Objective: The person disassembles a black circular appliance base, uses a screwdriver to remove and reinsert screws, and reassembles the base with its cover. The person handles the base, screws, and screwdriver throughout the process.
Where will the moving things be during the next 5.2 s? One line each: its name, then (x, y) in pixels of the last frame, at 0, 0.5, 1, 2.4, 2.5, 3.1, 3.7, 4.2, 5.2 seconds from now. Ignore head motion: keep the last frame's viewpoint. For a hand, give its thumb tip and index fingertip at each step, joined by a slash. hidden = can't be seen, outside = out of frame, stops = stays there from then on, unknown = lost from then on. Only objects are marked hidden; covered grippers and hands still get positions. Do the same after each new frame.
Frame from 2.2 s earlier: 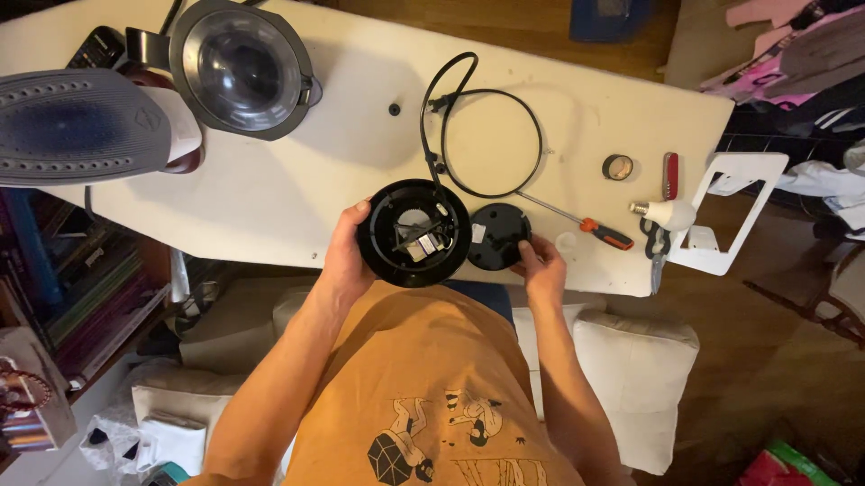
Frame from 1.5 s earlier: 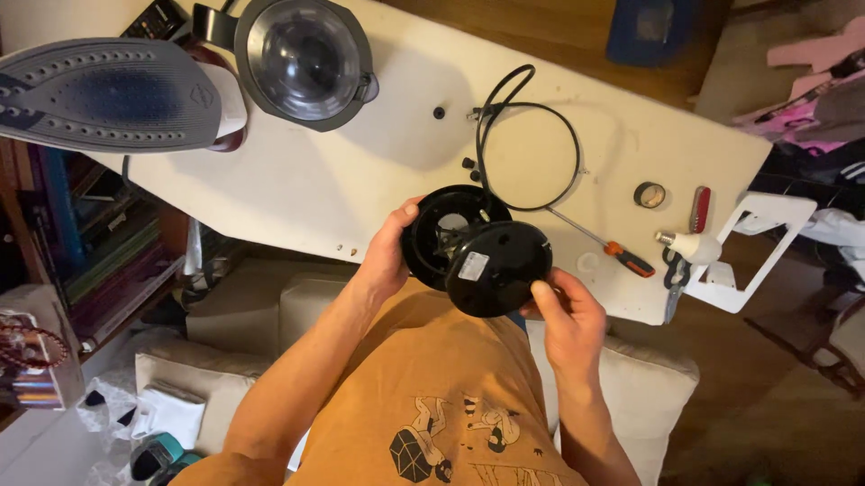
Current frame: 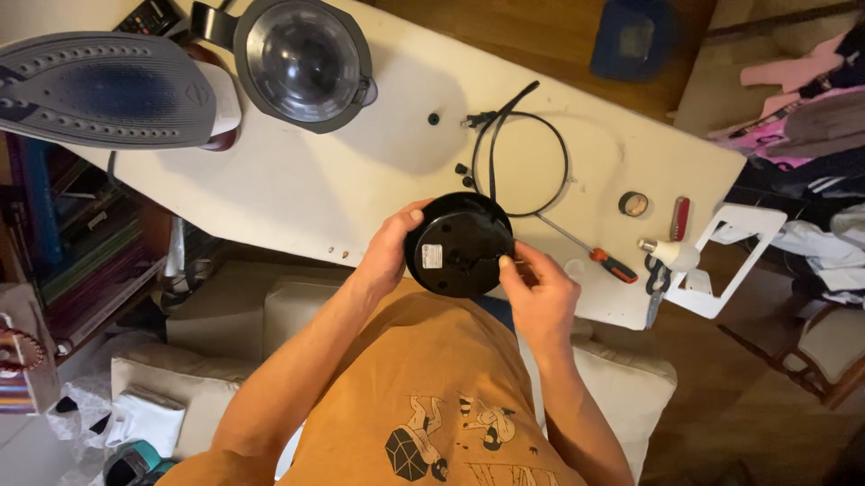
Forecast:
black round appliance base with power cord: (459, 216) (456, 234) (460, 245) (470, 222) (472, 228) (457, 254) (458, 248) (458, 244) (458, 240)
black round cover with white label: (462, 254) (487, 278) (499, 323) (505, 291) stops
left hand: (422, 214)/(443, 200) (422, 216)/(444, 202) (421, 216)/(445, 206) (434, 185)/(442, 202) (444, 213)/(452, 210) (449, 248)/(456, 210) (448, 243)/(447, 203) stops
right hand: (503, 260)/(516, 247) (531, 285)/(544, 266) (541, 317)/(551, 298) (517, 189)/(520, 175) (516, 195)/(517, 181) (502, 232)/(497, 217) (494, 247)/(502, 227) (509, 235)/(495, 216) (512, 234)/(509, 222)

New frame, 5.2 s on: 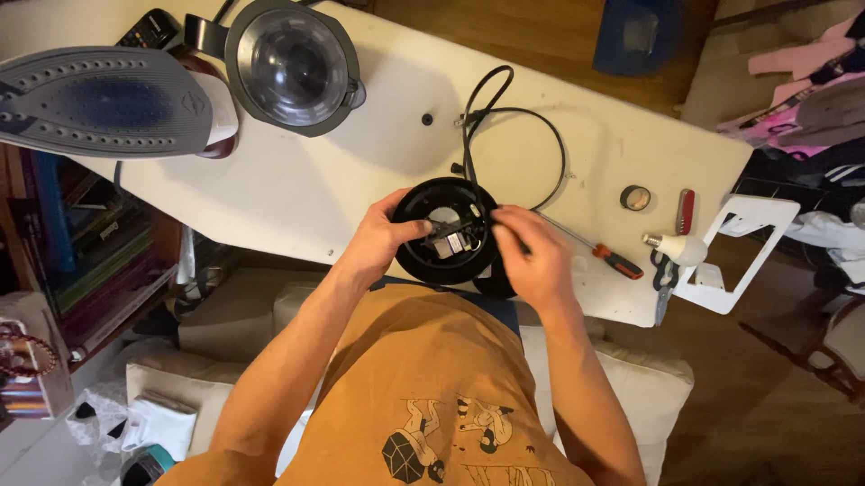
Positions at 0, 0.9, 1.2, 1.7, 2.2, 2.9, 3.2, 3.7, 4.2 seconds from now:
black round cover with white label: (495, 283) (494, 267) (508, 249) (561, 264) (553, 284) (552, 286) (550, 286) (537, 282) (460, 237)
left hand: (436, 231)/(434, 196) (432, 225)/(426, 197) (437, 228)/(432, 200) (439, 221)/(434, 196) (411, 194)/(436, 194) (410, 194)/(436, 191) (408, 195)/(432, 193) (412, 193)/(438, 191) (417, 195)/(437, 189)
right hand: (498, 222)/(495, 210) (519, 253)/(521, 242) (536, 265)/(539, 254) (581, 287)/(587, 275) (579, 301)/(579, 282) (579, 303)/(579, 280) (578, 304)/(577, 281) (567, 303)/(566, 278) (494, 266)/(497, 259)

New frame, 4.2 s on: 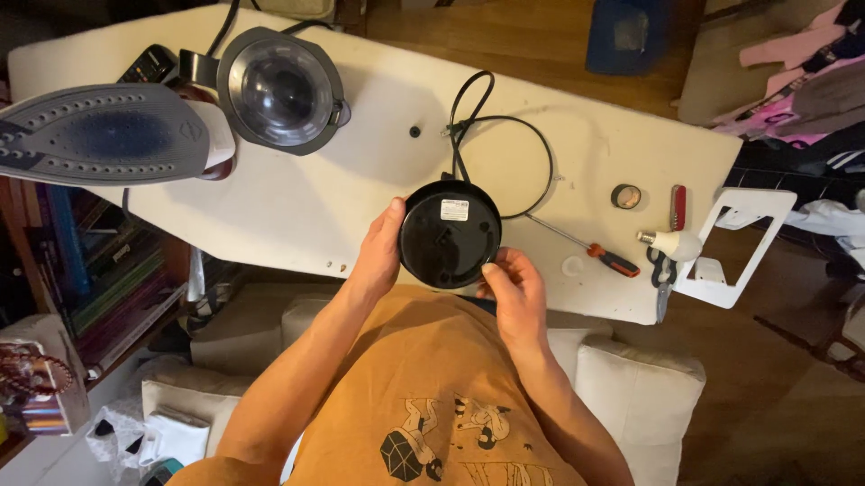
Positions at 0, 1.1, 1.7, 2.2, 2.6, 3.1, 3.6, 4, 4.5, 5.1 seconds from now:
black round cover with white label: (450, 239) (450, 281) (462, 278) (451, 290) (455, 279) (450, 289) (444, 265) (447, 245) (457, 259) (451, 245)
left hand: (402, 200)/(423, 193) (401, 209)/(418, 196) (397, 204)/(417, 194) (400, 203)/(421, 196) (396, 203)/(418, 193) (400, 203)/(421, 199) (402, 202)/(423, 194) (418, 208)/(427, 196) (409, 207)/(426, 198) (405, 212)/(426, 201)
right hand: (485, 266)/(488, 259) (479, 308)/(492, 312) (500, 335)/(493, 329) (503, 321)/(501, 329) (494, 316)/(489, 321) (496, 315)/(496, 317) (481, 279)/(495, 271) (497, 254)/(496, 251) (492, 252)/(508, 241) (494, 241)/(504, 239)

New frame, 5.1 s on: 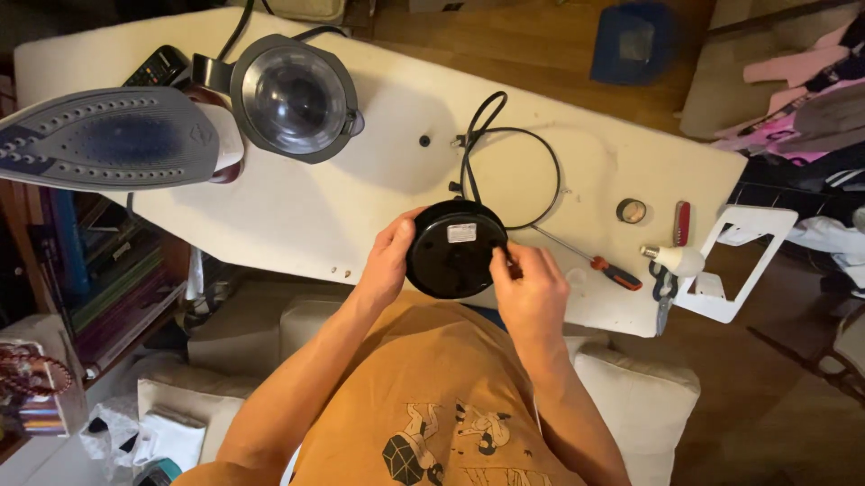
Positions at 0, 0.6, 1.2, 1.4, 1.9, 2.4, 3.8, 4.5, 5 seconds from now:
black round appliance base with power cord: (457, 240) (464, 235) (457, 238) (456, 238) (463, 236) (462, 235) (462, 228) (481, 246) (493, 248)
black round cover with white label: (457, 254) (462, 244) (616, 313) (599, 314) (577, 289) (598, 317) (496, 265) (639, 332) (640, 335)
left hand: (412, 219)/(434, 208) (428, 205)/(446, 199) (417, 198)/(441, 201) (417, 199)/(439, 200) (422, 200)/(440, 198) (420, 201)/(440, 198) (427, 203)/(448, 203) (439, 211)/(456, 206) (454, 211)/(475, 209)
right hand: (499, 251)/(509, 249) (504, 237)/(512, 234) (569, 272)/(583, 252) (575, 280)/(587, 259) (539, 259)/(551, 238) (528, 277)/(538, 255) (523, 283)/(540, 265) (587, 313)/(577, 272) (614, 315)/(583, 275)

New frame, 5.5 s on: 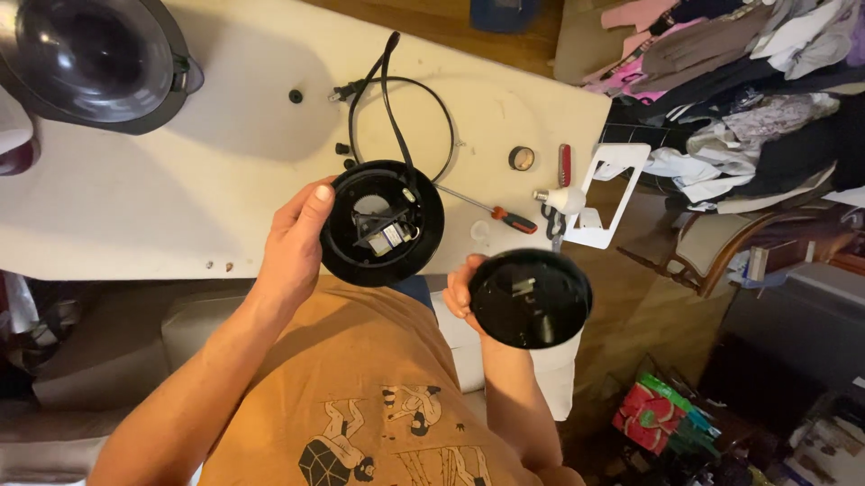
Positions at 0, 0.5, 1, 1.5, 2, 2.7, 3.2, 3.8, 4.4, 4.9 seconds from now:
black round appliance base with power cord: (381, 223) (383, 229) (382, 229) (393, 215) (398, 226) (407, 221) (405, 244) (404, 243) (415, 249) (412, 251)
black round cover with white label: (530, 297) (513, 331) (508, 329) (422, 265) (401, 263) (405, 238) (405, 253) (439, 276) (415, 259) (413, 257)
left hand: (330, 186)/(351, 180) (332, 193)/(351, 184) (333, 191)/(353, 180) (342, 194)/(363, 181) (338, 215)/(354, 200) (364, 202)/(370, 199) (355, 219)/(368, 202) (354, 237)/(370, 212) (350, 231)/(370, 209) (380, 250)/(368, 210)
right hand: (508, 287)/(470, 257) (489, 308)/(459, 278) (487, 311)/(461, 266) (486, 261)/(488, 253) (453, 267)/(464, 261) (445, 247)/(454, 222) (452, 242)/(463, 222) (481, 271)/(494, 257) (469, 261)/(479, 246) (457, 256)/(466, 219)

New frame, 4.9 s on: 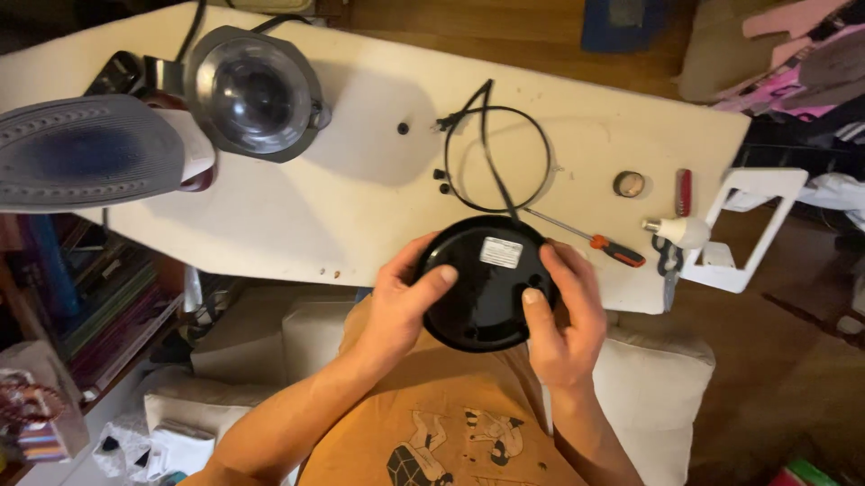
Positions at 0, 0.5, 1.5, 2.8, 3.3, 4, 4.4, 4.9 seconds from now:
black round appliance base with power cord: (488, 279) (476, 278) (409, 295) (464, 274) (465, 268) stops
black round cover with white label: (488, 285) (476, 282) (409, 298) (464, 277) (466, 271) stops
small metal screw: (572, 174) (572, 174) hidden (563, 160) (522, 278) (506, 259) (498, 250) (498, 255)
left hand: (457, 276)/(450, 236) (445, 263)/(447, 237) (405, 309)/(388, 270) (457, 289)/(436, 243) (461, 279)/(439, 232) (461, 276)/(439, 226) (451, 274)/(431, 235) (456, 278)/(434, 236)
right hand: (533, 288)/(545, 251) (541, 288)/(539, 257) (482, 284)/(479, 250) (566, 167)/(563, 161) (531, 271)/(523, 251) (522, 271)/(503, 248) (606, 232)/(610, 217) (545, 168)/(551, 159)

